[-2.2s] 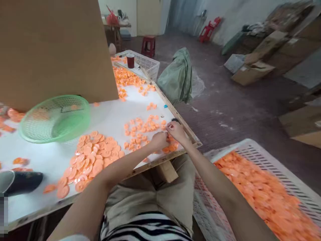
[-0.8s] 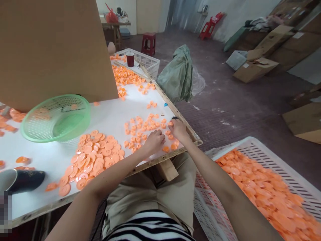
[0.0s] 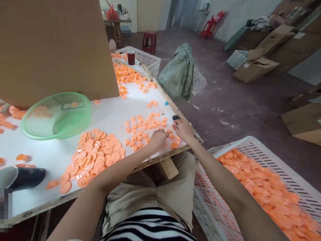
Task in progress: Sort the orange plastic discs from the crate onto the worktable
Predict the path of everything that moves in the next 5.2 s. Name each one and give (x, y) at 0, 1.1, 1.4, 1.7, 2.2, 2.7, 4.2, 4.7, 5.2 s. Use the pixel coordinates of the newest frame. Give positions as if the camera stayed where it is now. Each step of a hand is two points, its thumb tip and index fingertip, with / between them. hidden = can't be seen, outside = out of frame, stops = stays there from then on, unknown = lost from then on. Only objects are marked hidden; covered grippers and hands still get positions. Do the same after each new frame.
left hand: (163, 139)/(167, 138) (181, 143)/(177, 142) (183, 143)/(179, 143) (179, 141)/(179, 141) (124, 164)/(126, 162) (117, 169)/(118, 167) (119, 169)/(121, 166) (120, 169)/(121, 165) (121, 165)/(119, 165)
right hand: (174, 125)/(174, 123) (185, 137)/(182, 135) (186, 138)/(183, 136) (184, 136)/(181, 135) (160, 110)/(159, 105) (153, 103)/(152, 102) (159, 112)/(160, 111) (143, 160)/(144, 159) (136, 163)/(138, 161)

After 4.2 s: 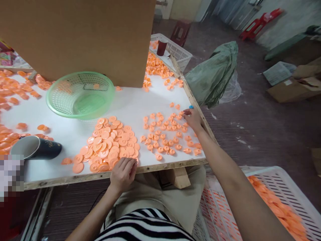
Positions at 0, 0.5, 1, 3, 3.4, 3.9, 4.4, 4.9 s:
orange plastic disc: hidden hidden hidden hidden (152, 154) (157, 159) (156, 154) (156, 155)
left hand: (134, 164)/(137, 163) (134, 165)/(136, 161) (135, 160)/(133, 159) (139, 152)/(142, 146) (150, 156)/(151, 150) (154, 159)/(160, 161) (154, 157)/(155, 155) (156, 158)/(155, 156)
right hand: (183, 114)/(183, 112) (159, 161)/(160, 160) (151, 162)/(152, 160) unknown

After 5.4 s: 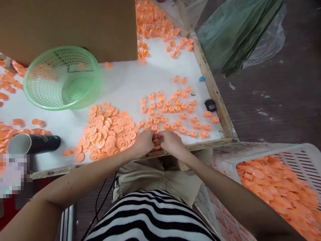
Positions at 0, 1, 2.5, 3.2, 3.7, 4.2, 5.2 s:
orange plastic disc: hidden (135, 145) (150, 144) (153, 144) (152, 143) hidden hidden
orange plastic disc: hidden hidden hidden hidden hidden (138, 144) (152, 143)
left hand: (154, 144)/(154, 144) (136, 150)/(136, 144) (148, 148)/(150, 145) (150, 147)/(150, 145) (152, 146)/(152, 143) (138, 143)/(139, 137) (141, 145)/(145, 140)
right hand: (160, 143)/(158, 143) (281, 179)/(282, 173) (152, 145)/(152, 144) (155, 145)/(157, 149) (156, 143)/(156, 146) (305, 198)/(306, 186) (153, 143)/(154, 144)

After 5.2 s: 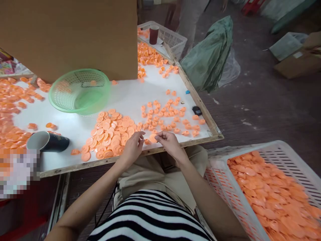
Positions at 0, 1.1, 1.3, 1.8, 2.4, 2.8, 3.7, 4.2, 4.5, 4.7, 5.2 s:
orange plastic disc: hidden hidden hidden hidden (135, 141) (137, 142) (148, 137) (155, 137) stops
left hand: (144, 140)/(147, 136) (152, 142)/(148, 142) (149, 144)/(148, 142) (152, 142)/(149, 142) (134, 144)/(135, 140) (138, 143)/(139, 143) (142, 140)/(146, 140) (149, 138)/(153, 135) (153, 136)/(153, 139) (153, 136)/(152, 139) (151, 139)/(153, 136)
right hand: (154, 137)/(155, 139) (152, 142)/(152, 143) (152, 142)/(153, 144) (155, 140)/(155, 142) (200, 146)/(200, 146) (157, 138)/(154, 135) (153, 139)/(153, 137) (157, 137)/(158, 138) stops

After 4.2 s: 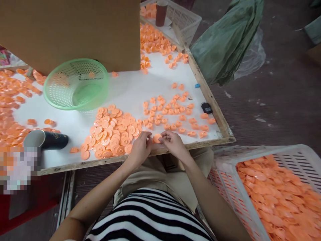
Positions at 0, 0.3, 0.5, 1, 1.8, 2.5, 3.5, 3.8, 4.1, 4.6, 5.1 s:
orange plastic disc: (157, 139) (155, 137) (156, 136) (157, 136) (171, 134) hidden hidden hidden hidden hidden hidden
orange plastic disc: hidden hidden hidden hidden hidden (136, 132) (154, 138) stops
small orange plastic cap: hidden hidden hidden hidden hidden (153, 134) (153, 142) (155, 143) (156, 142) (156, 142) hidden
left hand: (150, 140)/(154, 136) (155, 137)/(154, 140) (154, 136)/(154, 139) (153, 139)/(154, 137) (158, 138)/(157, 135) (138, 134)/(137, 128) (152, 136)/(153, 139) (156, 139)/(154, 140) stops
right hand: (158, 138)/(160, 138) (157, 139)/(158, 139) (158, 138)/(159, 139) (156, 138)/(160, 140) (173, 135)/(173, 141) unknown

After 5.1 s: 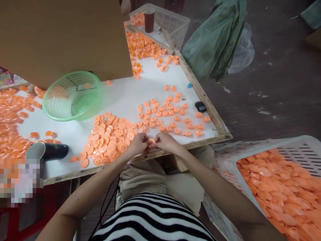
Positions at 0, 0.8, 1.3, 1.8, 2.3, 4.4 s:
orange plastic disc: hidden hidden hidden (133, 135) (141, 139) (260, 163)
left hand: (153, 141)/(149, 142) (150, 142)/(151, 143) (145, 137)/(148, 131) (133, 139)/(132, 135) (138, 137)/(139, 138) (146, 141)/(147, 137)

